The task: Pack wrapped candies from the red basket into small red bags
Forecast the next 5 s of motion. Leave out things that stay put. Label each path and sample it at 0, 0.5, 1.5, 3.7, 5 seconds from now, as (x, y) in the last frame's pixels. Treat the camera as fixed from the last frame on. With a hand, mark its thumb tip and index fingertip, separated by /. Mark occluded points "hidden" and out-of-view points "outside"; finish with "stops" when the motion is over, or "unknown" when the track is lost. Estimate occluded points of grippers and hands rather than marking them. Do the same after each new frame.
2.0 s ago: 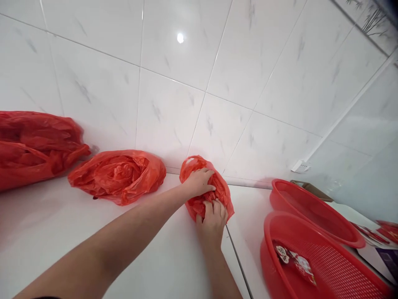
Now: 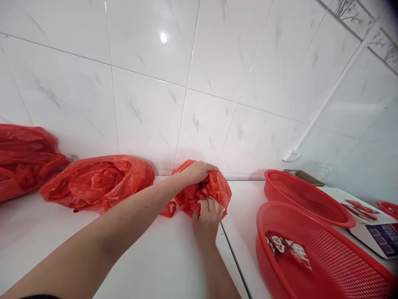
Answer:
small red plastic bag: (169, 209) (169, 209) (169, 209) (149, 193) (158, 201)
right hand: (202, 209)/(197, 205) (189, 212)/(191, 201) (208, 207)/(208, 210) unknown

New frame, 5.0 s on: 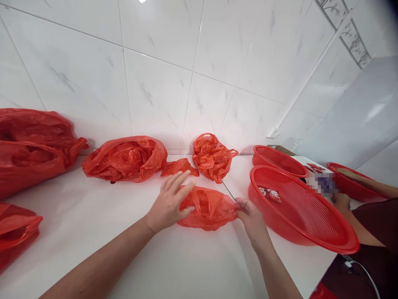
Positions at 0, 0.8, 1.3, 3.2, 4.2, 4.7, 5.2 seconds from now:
small red plastic bag: (206, 208) (198, 220) (198, 222) hidden (199, 231) (196, 221) (197, 218)
handful of wrapped candies: (270, 194) (270, 194) (270, 194) (270, 194) hidden hidden (254, 195)
left hand: (189, 201)/(191, 179) (165, 207)/(170, 183) (175, 223)/(190, 213) unknown
right hand: (238, 209)/(237, 200) (243, 240)/(236, 245) (252, 249)/(244, 259) (274, 211)/(270, 193) unknown

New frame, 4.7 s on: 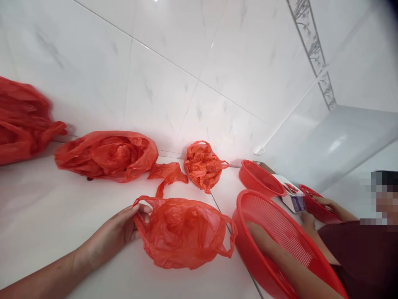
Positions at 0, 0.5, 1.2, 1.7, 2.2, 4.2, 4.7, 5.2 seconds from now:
handful of wrapped candies: hidden (244, 209) (184, 222) stops
red perforated plastic basket: (283, 245) (283, 245) (283, 245) (283, 245) (283, 245) (284, 244) (283, 238) (250, 204)

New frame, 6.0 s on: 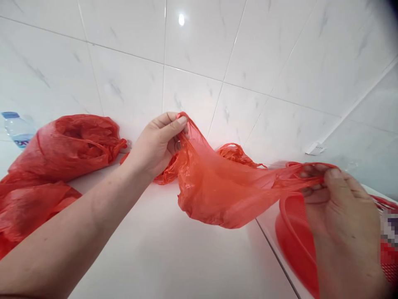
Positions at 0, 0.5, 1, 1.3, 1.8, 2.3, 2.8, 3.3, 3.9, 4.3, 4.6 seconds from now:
small red plastic bag: (221, 191) (213, 209) (211, 206) (209, 210) (206, 212) (212, 221) (215, 231) (215, 232) (214, 235) (209, 236) (205, 243)
left hand: (187, 121)/(184, 128) (168, 186)/(172, 160) (200, 192)/(202, 186) (193, 192)/(194, 193) (184, 188)/(189, 190) (185, 191)/(191, 192) (194, 211)/(208, 205) (192, 201)/(200, 201) (194, 204)/(200, 200) (196, 207)/(200, 202) (207, 212)/(211, 212)
right hand: (324, 172)/(319, 170) (272, 218)/(277, 190) (227, 191)/(224, 186) (231, 197)/(228, 192) (223, 213)/(218, 202) (236, 203)/(227, 200) (236, 208)/(231, 199) (245, 201)/(237, 202) (239, 203)/(241, 210) (227, 206)/(217, 204) (210, 222)/(207, 224)

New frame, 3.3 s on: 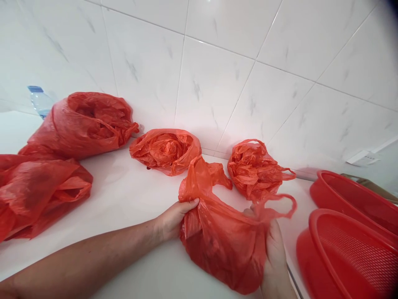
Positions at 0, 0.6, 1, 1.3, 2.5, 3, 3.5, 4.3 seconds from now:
small red plastic bag: (224, 243) (222, 247) (216, 247) (211, 257) (211, 263) (211, 269) (218, 267) (231, 253)
left hand: (200, 200)/(209, 202) (202, 205)/(209, 201) (204, 210)/(209, 204) (218, 221)/(221, 219) (210, 210)/(214, 220) (219, 230)/(228, 234) (216, 242)/(229, 232) (221, 279)/(237, 248)
right hand: (265, 212)/(254, 212) (258, 215)/(260, 224) (243, 215)/(229, 209) (220, 234)/(215, 233) (214, 238)/(209, 211) (221, 230)/(215, 224) (238, 220)/(232, 216) (245, 213)/(242, 207)

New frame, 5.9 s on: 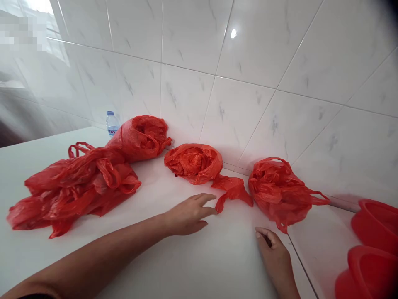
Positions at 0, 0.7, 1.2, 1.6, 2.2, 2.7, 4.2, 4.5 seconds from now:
small red plastic bag: (232, 189) (239, 195) (257, 221) (258, 211) (258, 225) (258, 225) (226, 219) (234, 230)
left hand: (204, 222)/(217, 214) (228, 192)/(226, 196) (244, 207)/(239, 209) (228, 189)/(221, 188) (243, 215)/(242, 187) (223, 196)/(230, 195) (211, 203)/(217, 201) (219, 222)/(235, 224)
right hand: (258, 232)/(255, 230) (253, 228)/(261, 219) unknown

